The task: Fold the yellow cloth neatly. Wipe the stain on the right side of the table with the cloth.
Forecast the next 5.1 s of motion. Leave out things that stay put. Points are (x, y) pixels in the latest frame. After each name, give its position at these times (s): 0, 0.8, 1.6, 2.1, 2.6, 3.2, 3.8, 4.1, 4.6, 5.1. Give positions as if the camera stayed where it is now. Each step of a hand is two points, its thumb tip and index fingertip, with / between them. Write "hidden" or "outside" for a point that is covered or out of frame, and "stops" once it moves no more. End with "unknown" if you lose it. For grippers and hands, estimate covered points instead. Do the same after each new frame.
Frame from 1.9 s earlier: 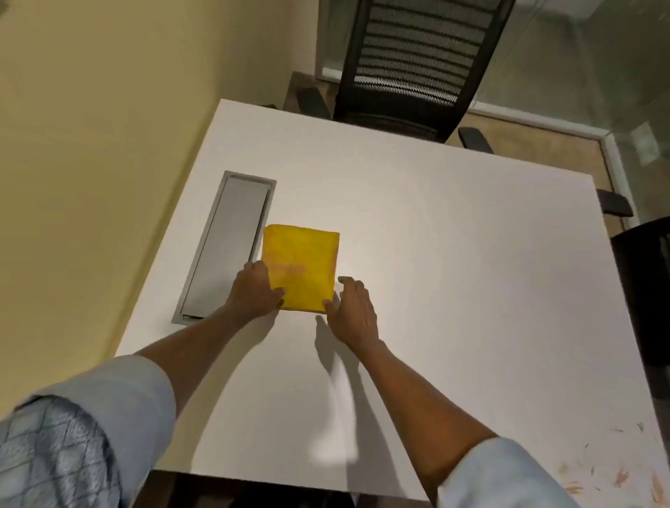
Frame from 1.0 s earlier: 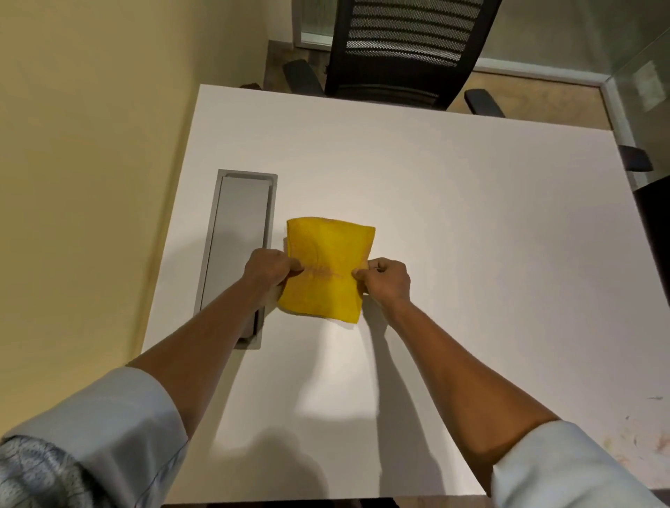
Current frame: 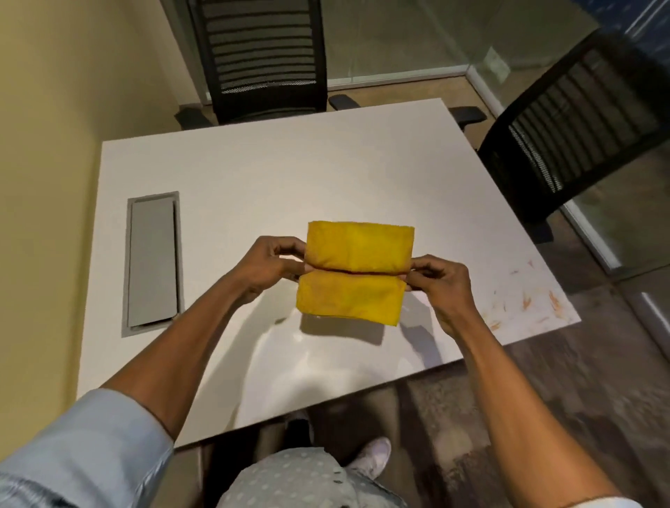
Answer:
yellow cloth: (355, 271) (461, 355) (466, 348) (510, 362) (465, 342) (452, 346) (459, 328) (455, 338) stops
left hand: (305, 272)/(311, 261) (414, 348)/(409, 336) (423, 329)/(426, 320) (435, 352)/(433, 327) (422, 353)/(424, 307) (428, 360)/(424, 308) (434, 360)/(421, 306) stops
right hand: (404, 278)/(402, 266) (519, 336)/(513, 330) (517, 351)/(504, 346) (526, 368)/(536, 361) (436, 353)/(444, 336) (452, 366)/(447, 348) (462, 352)/(461, 329) (457, 359)/(449, 339) (457, 364)/(450, 340) (453, 360)/(443, 337)

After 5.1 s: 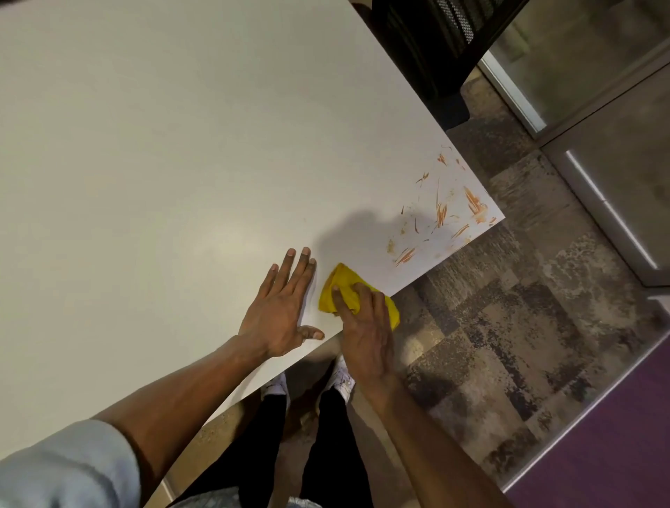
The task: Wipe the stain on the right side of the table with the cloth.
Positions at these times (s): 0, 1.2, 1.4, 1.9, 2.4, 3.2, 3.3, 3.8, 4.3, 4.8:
yellow cloth: (353, 291) (389, 245) (387, 257) (394, 261) (399, 267) (403, 253) (403, 248) (414, 243) (413, 241) (398, 242)
left hand: (330, 332)/(310, 260) (350, 309)/(326, 234) (350, 309)/(325, 233) (371, 294)/(341, 221) (370, 295)/(344, 213) (372, 294)/(343, 211) (371, 295)/(344, 211) (381, 289)/(348, 206) stops
right hand: (359, 318)/(343, 291) (392, 270)/(381, 239) (391, 281)/(378, 250) (401, 287)/(389, 258) (405, 291)/(392, 264) (409, 287)/(403, 253) (411, 283)/(405, 249) (419, 272)/(411, 242) (418, 270)/(408, 240) (404, 268)/(397, 239)

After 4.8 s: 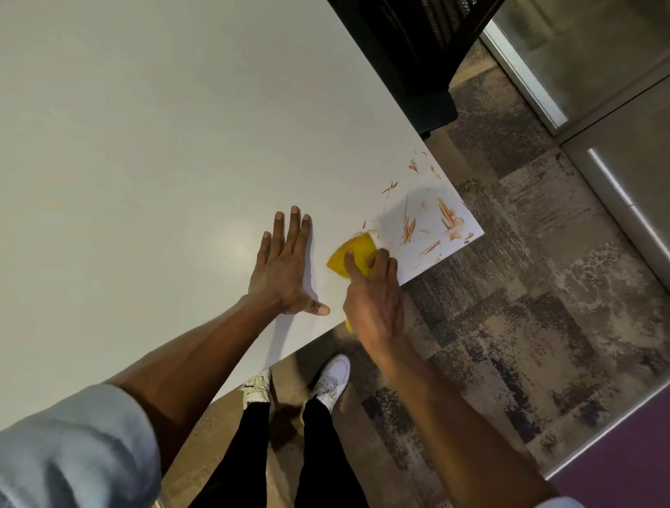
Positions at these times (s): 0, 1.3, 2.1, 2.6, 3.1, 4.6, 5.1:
yellow cloth: (356, 259) (362, 255) (357, 259) (365, 229) (388, 184) (362, 199) (400, 149)
left hand: (336, 312)/(301, 214) (339, 312)/(304, 213) (321, 291)/(316, 184) (323, 289)/(321, 183) (324, 287)/(321, 181) stops
right hand: (360, 288)/(355, 256) (351, 282)/(353, 235) (333, 283)/(347, 244) (339, 249)/(355, 212) (364, 198)/(382, 166) (337, 221)/(352, 185) (375, 166)/(394, 141)

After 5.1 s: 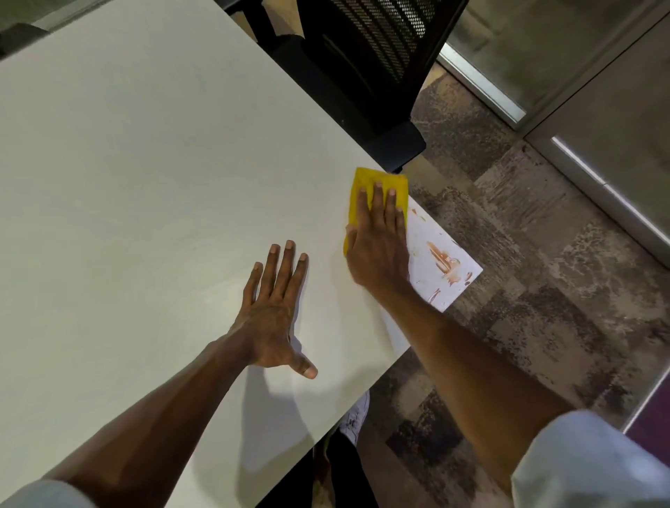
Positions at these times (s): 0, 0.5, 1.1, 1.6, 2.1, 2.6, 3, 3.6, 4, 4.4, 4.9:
yellow cloth: (377, 202) (387, 190) (388, 192) (370, 246) (366, 307) (383, 324) (393, 266) (405, 266) (408, 275) (410, 318) (410, 316)
left hand: (328, 372)/(300, 253) (328, 371)/(298, 252) (330, 367)/(299, 247) (330, 370)/(301, 250) (329, 377)/(301, 254) (347, 371)/(303, 255) (367, 365)/(308, 252) (365, 365)/(309, 254) (364, 360)/(312, 256) (359, 309)/(321, 260) (359, 309)/(321, 260)
right hand: (354, 225)/(368, 193) (370, 209)/(384, 181) (364, 209)/(389, 180) (346, 268)/(364, 231) (347, 333)/(361, 292) (371, 352)/(376, 312) (379, 290)/(388, 253) (393, 294)/(400, 255) (398, 299)/(401, 262) (400, 347)/(404, 306) (406, 342)/(408, 301)

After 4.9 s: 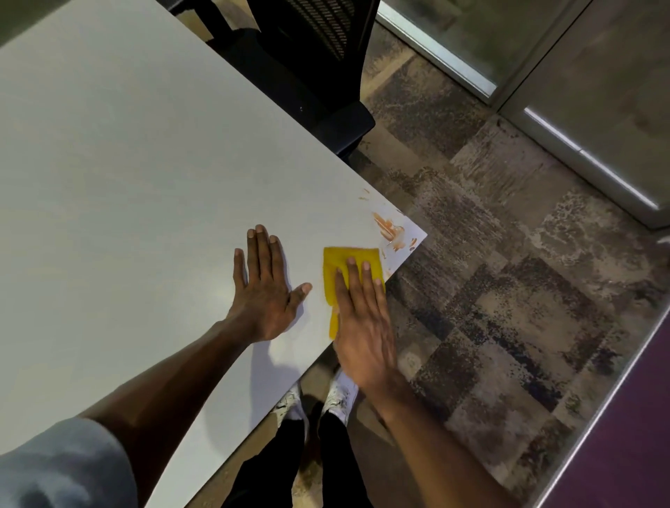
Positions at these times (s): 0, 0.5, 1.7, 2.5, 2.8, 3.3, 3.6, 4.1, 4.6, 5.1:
yellow cloth: (352, 282) (362, 279) (393, 241) (399, 233) (379, 253) (373, 238) (376, 208) (361, 197) (348, 189) (372, 211)
left hand: (306, 280)/(268, 237) (305, 281)/(270, 239) (311, 271)/(285, 233) stops
right hand: (350, 307)/(348, 268) (353, 310)/(356, 269) (377, 266)/(392, 231) (386, 259)/(394, 220) (369, 286)/(371, 241) (363, 274)/(364, 226) (363, 238)/(368, 196) (351, 227)/(351, 186) (342, 214)/(335, 176) (367, 242)/(362, 200)

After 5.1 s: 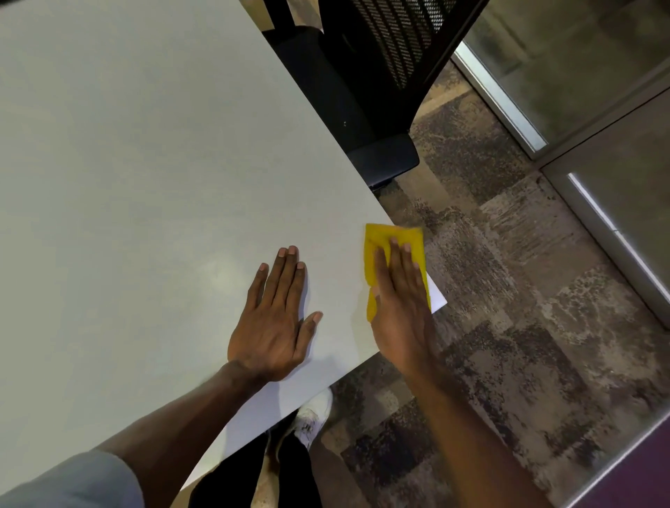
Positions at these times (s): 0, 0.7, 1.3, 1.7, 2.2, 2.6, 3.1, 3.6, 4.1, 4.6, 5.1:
yellow cloth: (396, 263) (342, 189) (375, 213) (347, 272) (409, 294) (382, 290) (356, 324) (373, 287) (383, 237) (333, 220) (353, 319)
left hand: (314, 311)/(297, 262) (315, 311)/(298, 264) (316, 309)/(300, 263) (311, 307)/(297, 263) (311, 307)/(296, 262) (312, 307)/(299, 261) (305, 305)/(296, 262) (292, 318)/(266, 266) (272, 321)/(249, 272) stops
right hand: (382, 293)/(388, 249) (327, 219)/(328, 171) (357, 238)/(368, 196) (340, 300)/(335, 258) (398, 325)/(401, 282) (378, 319)/(372, 274) (345, 356)/(341, 310) (357, 311)/(360, 269) (369, 258)/(376, 222) (333, 240)/(322, 208) (345, 348)/(341, 304)

